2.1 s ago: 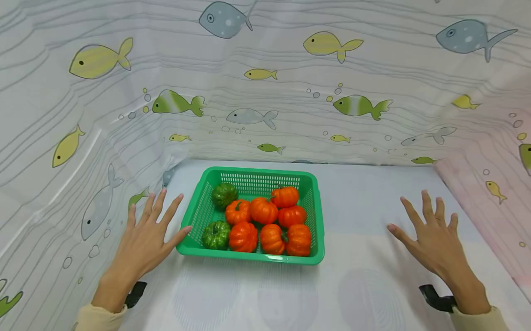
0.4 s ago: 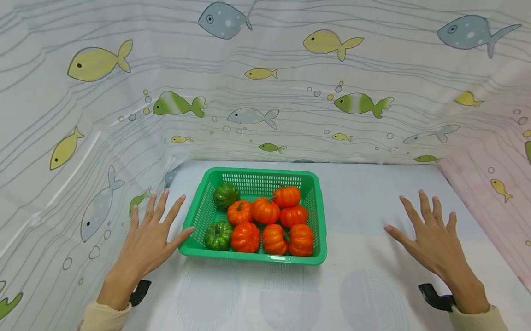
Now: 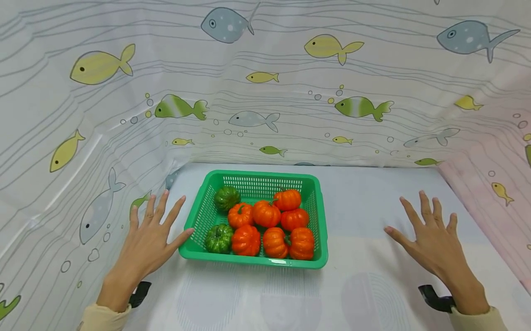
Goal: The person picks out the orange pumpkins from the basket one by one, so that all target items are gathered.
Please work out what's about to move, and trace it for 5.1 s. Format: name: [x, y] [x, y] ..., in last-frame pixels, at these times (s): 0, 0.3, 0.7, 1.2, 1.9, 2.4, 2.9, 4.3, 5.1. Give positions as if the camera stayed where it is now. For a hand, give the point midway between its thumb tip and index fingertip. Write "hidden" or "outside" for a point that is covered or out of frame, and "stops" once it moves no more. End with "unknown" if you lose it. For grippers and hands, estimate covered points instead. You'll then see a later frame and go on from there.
right hand: [392, 215] [389, 214] [379, 215] [354, 213] [328, 211] [305, 208] [283, 205] [257, 212] [251, 215]

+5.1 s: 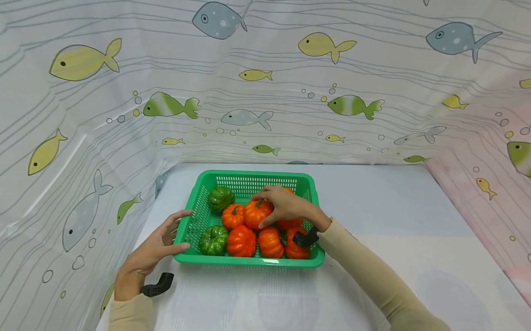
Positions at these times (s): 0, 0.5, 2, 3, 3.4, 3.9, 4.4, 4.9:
small orange pumpkin: [258, 213] [256, 213] [303, 188] [334, 187] [337, 189] [342, 190] stops
right hand: [247, 216] [244, 216] [295, 189] [326, 186] [330, 187] [335, 188] [337, 178] [317, 174]

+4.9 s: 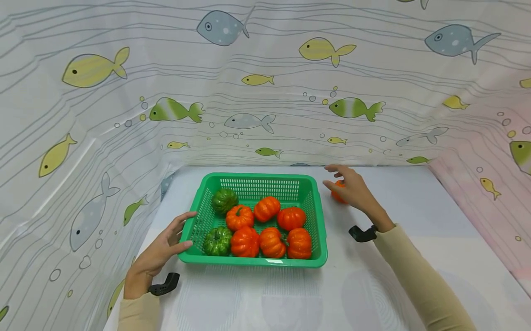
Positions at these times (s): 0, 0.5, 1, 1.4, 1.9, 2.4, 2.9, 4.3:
small orange pumpkin: [267, 209] [267, 209] [267, 209] [267, 209] [267, 210] [266, 211] [266, 210] [285, 190]
right hand: [319, 176] [285, 185] [259, 193] [253, 202] [255, 210] [252, 211] [253, 210] [277, 189]

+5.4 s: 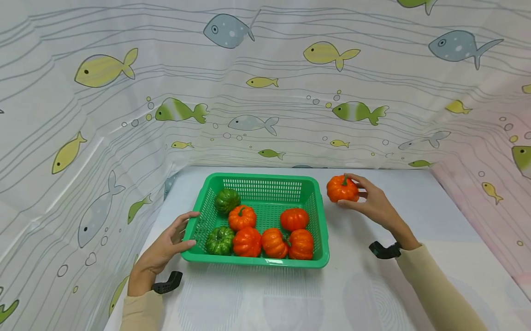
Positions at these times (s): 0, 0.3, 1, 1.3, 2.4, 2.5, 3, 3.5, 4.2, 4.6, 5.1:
small orange pumpkin: [342, 189] [357, 191] [380, 192] [384, 195] [379, 196] stops
right hand: [337, 189] [352, 190] [379, 191] [382, 193] [376, 192] [377, 190] [364, 177] [327, 173] [268, 187] [248, 201] [238, 211]

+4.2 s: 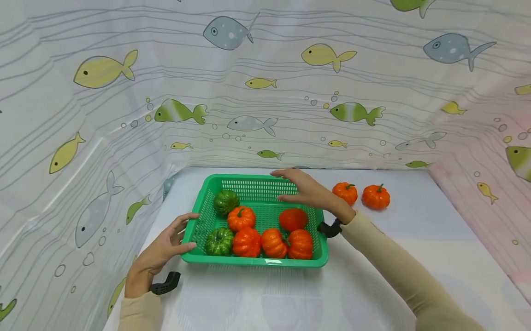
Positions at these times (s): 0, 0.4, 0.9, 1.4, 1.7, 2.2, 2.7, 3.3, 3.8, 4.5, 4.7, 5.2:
small orange pumpkin: [241, 219] [241, 219] [241, 219] [241, 220] [241, 219] [245, 217] [251, 214] [251, 206] [258, 200] [281, 194] [290, 194] [312, 191]
right hand: [267, 187] [247, 201] [237, 212] [234, 219] [235, 221] [237, 220] [239, 218] [239, 208] [245, 202] [269, 196] [279, 194] [304, 191]

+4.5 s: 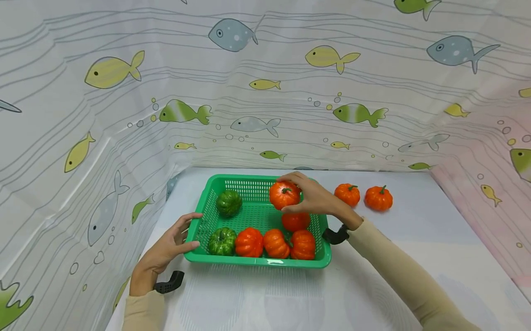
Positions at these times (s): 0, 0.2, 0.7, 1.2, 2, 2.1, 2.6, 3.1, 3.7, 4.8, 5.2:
small orange pumpkin: [285, 195] [293, 194] [315, 191] [343, 193] [389, 199] [394, 200] [409, 200] stops
right hand: [272, 196] [282, 195] [307, 191] [335, 193] [383, 196] [388, 196] [405, 197] [408, 194] [408, 195] [358, 178] [330, 183]

